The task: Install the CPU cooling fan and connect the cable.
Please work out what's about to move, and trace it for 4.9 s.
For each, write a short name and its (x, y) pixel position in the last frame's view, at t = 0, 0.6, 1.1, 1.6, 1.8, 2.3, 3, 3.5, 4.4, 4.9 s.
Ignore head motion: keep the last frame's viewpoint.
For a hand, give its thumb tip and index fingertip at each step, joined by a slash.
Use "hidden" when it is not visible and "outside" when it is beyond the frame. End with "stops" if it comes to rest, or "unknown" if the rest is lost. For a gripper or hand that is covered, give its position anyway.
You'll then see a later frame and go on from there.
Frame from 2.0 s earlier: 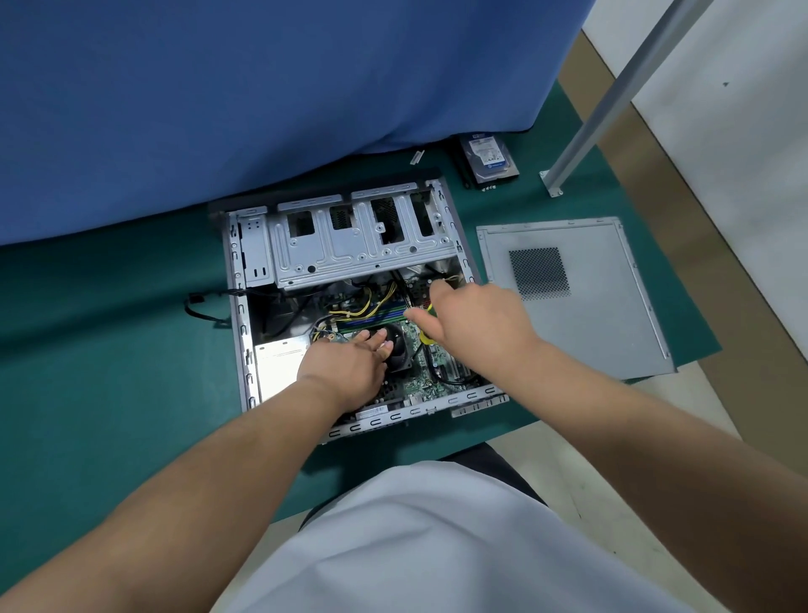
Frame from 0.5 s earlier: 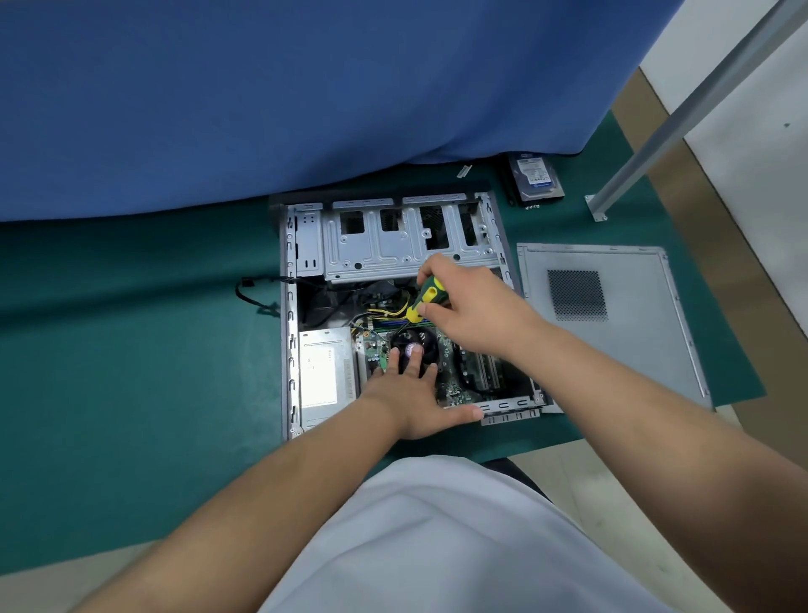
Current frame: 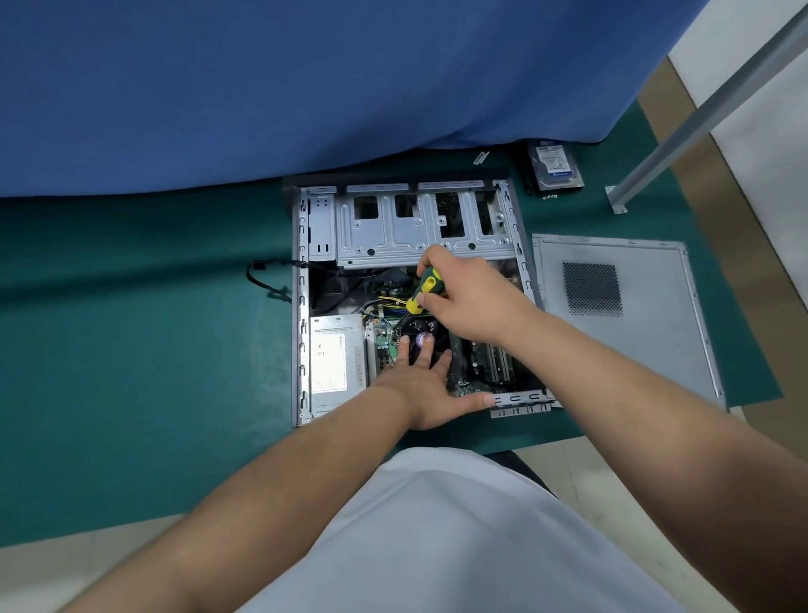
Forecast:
yellow and green screwdriver: (415, 305) (402, 306) (396, 308) (392, 312) (389, 309) (399, 301) (395, 306) (391, 300) (390, 313) (417, 294)
left hand: (491, 395)/(447, 349) (488, 388)/(439, 346) (489, 387)/(439, 345) (488, 389)/(441, 344) (488, 388)/(440, 344) (487, 388)/(440, 345) (487, 388)/(440, 346) (487, 386)/(441, 345) (487, 389)/(444, 340) (442, 374)/(438, 343)
right hand: (420, 296)/(423, 277) (379, 283)/(430, 282) (374, 284)/(426, 287) (372, 286)/(408, 291) (364, 295)/(391, 282) (381, 271)/(423, 276) (395, 301)/(386, 289) (393, 301)/(378, 282) (371, 289)/(391, 272) (426, 277)/(430, 260)

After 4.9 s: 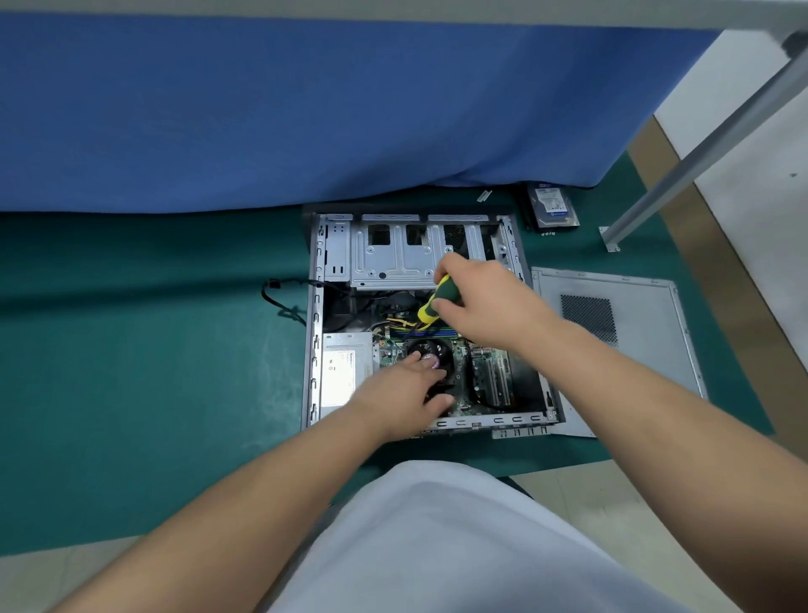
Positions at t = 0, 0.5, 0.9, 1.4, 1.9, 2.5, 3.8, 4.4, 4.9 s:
yellow and green screwdriver: (428, 313) (431, 348) (426, 356) (427, 354) (409, 360) (405, 356) (406, 363) stops
left hand: (447, 392)/(443, 363) (365, 351)/(359, 325) stops
right hand: (437, 298)/(440, 283) (437, 336)/(441, 318) (434, 342)/(437, 325) (437, 344)/(437, 325) (420, 351)/(412, 337) (412, 345)/(407, 331) (393, 346)/(431, 331) (380, 357)/(421, 339) (393, 350)/(425, 338)

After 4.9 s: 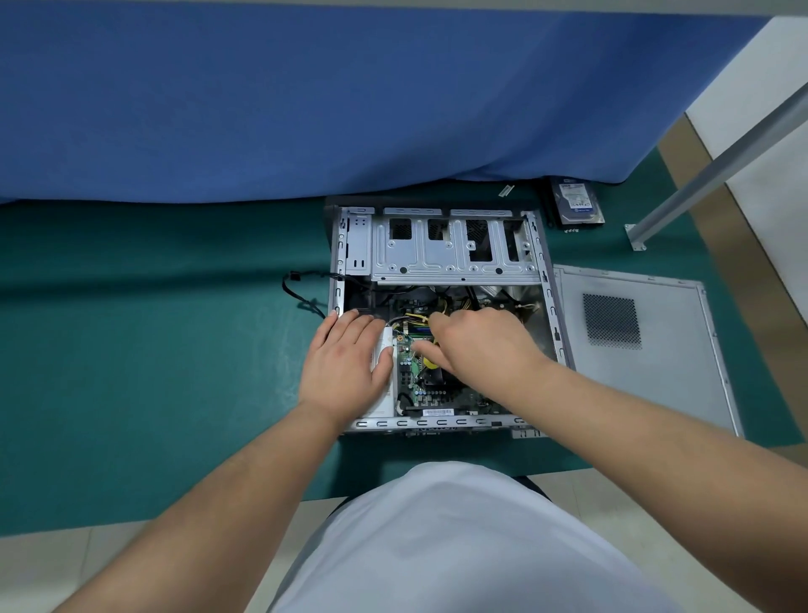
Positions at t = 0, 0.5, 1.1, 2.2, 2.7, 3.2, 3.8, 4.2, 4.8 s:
yellow and green screwdriver: (431, 363) (425, 361) (461, 327) (572, 301) (548, 319) (558, 305) hidden hidden hidden
left hand: (385, 346)/(376, 322) (386, 347)/(377, 322) (421, 348)/(426, 343) (478, 274)/(467, 248) (458, 290)/(441, 246) (410, 273)/(411, 256) (367, 300)/(374, 270) (365, 303)/(373, 272) (372, 292)/(378, 282)
right hand: (415, 347)/(448, 335) (412, 339)/(450, 328) (466, 311)/(482, 306) (566, 324)/(576, 322) (559, 342)/(560, 337) (584, 296)/(590, 303) (410, 322)/(399, 316) (397, 329)/(393, 334) (415, 314)/(409, 323)

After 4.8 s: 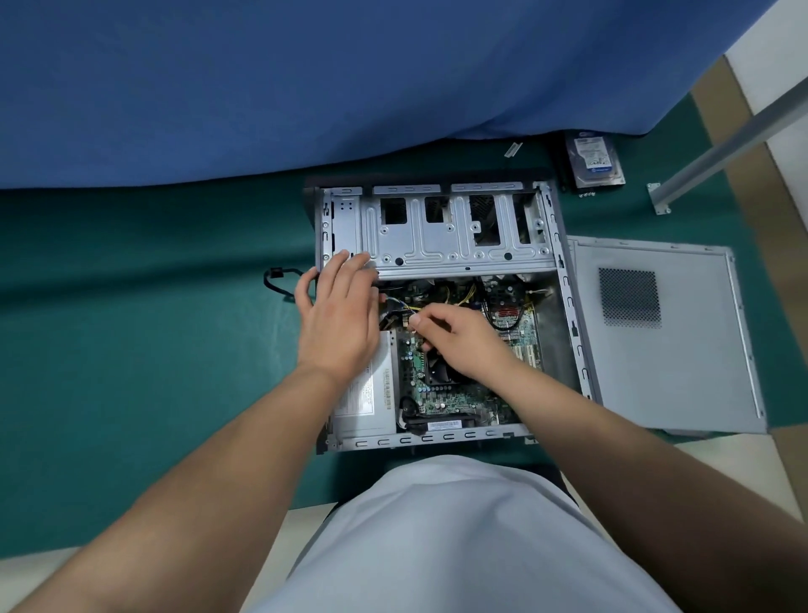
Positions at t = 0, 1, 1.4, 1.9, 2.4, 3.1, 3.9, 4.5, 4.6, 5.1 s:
thin CPU fan cable with connector: (404, 305) (406, 303) (401, 306) (404, 305) (402, 306) (410, 319) (399, 328) stops
left hand: (365, 293)/(372, 278) (391, 308)/(391, 300) (389, 308)/(391, 300) (394, 309)/(392, 304) (393, 309)/(389, 303) (355, 297)/(368, 263) stops
right hand: (414, 316)/(409, 324) (412, 299)/(405, 297) (408, 308)/(403, 304) (400, 307)/(400, 302) (404, 305)/(402, 301) (410, 322)/(410, 322) (408, 332)/(409, 333) (412, 338)/(413, 331) stops

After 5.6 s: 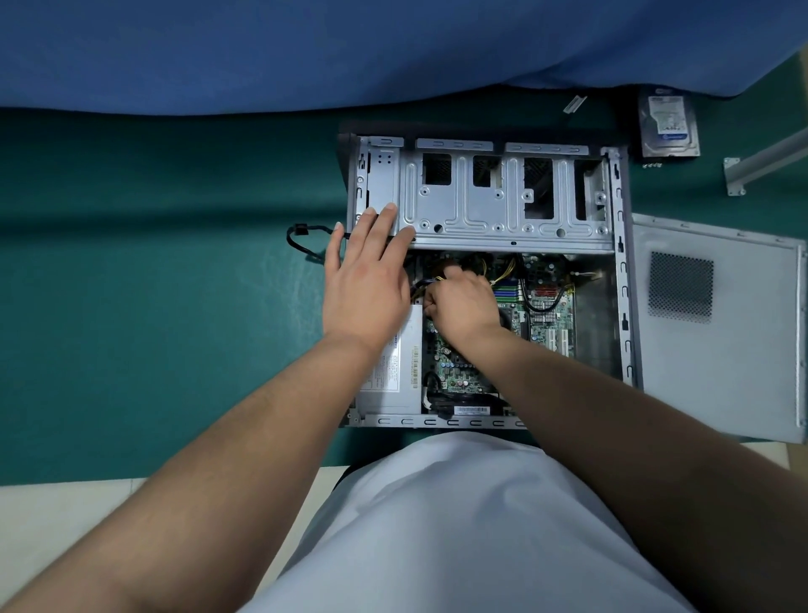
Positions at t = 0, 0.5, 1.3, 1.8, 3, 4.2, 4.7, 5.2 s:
left hand: (389, 264)/(402, 228) (390, 265)/(401, 228) (388, 267)/(403, 229) (389, 269)/(405, 231) (390, 265)/(398, 246) (386, 258)/(377, 241) (409, 263)/(427, 235) (402, 246)/(472, 194)
right hand: (439, 307)/(431, 305) (447, 313)/(445, 284) (437, 324)/(425, 291) (434, 328)/(432, 300) (546, 387)/(555, 383) (523, 377)/(524, 381) (591, 324)/(578, 289) (621, 325)/(636, 247)

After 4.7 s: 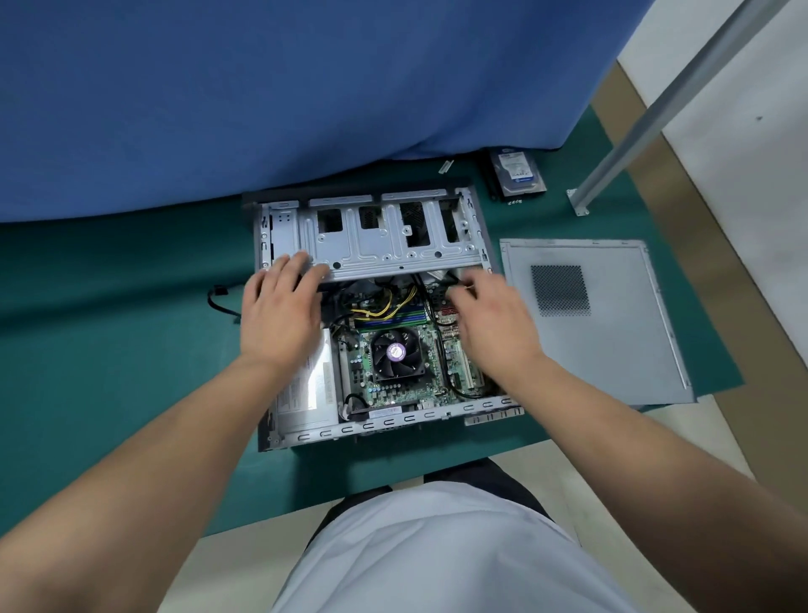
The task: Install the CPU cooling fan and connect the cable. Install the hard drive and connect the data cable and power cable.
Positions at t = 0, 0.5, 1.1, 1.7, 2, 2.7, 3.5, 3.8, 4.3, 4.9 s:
3.5-inch hard drive: (516, 172) (516, 172) (516, 172) (516, 172) (516, 172) (513, 171) (537, 200) (490, 230) (438, 293) (448, 334)
left hand: (313, 295)/(324, 269) (309, 284)/(359, 234) (312, 298)/(359, 244) (405, 212)/(396, 190) (410, 196)/(395, 194) (407, 199)/(391, 197) (427, 186)/(418, 181) (452, 221)/(465, 229) (402, 274)/(409, 286) (425, 308)/(428, 317)
right hand: (476, 320)/(459, 294) (501, 317)/(493, 253) (499, 324)/(495, 266) (510, 234)/(511, 219) (513, 218)/(521, 215) (496, 178)/(522, 172) (530, 198)/(537, 211) (516, 213)/(467, 232) (478, 283)/(469, 268) (465, 376)/(454, 339)

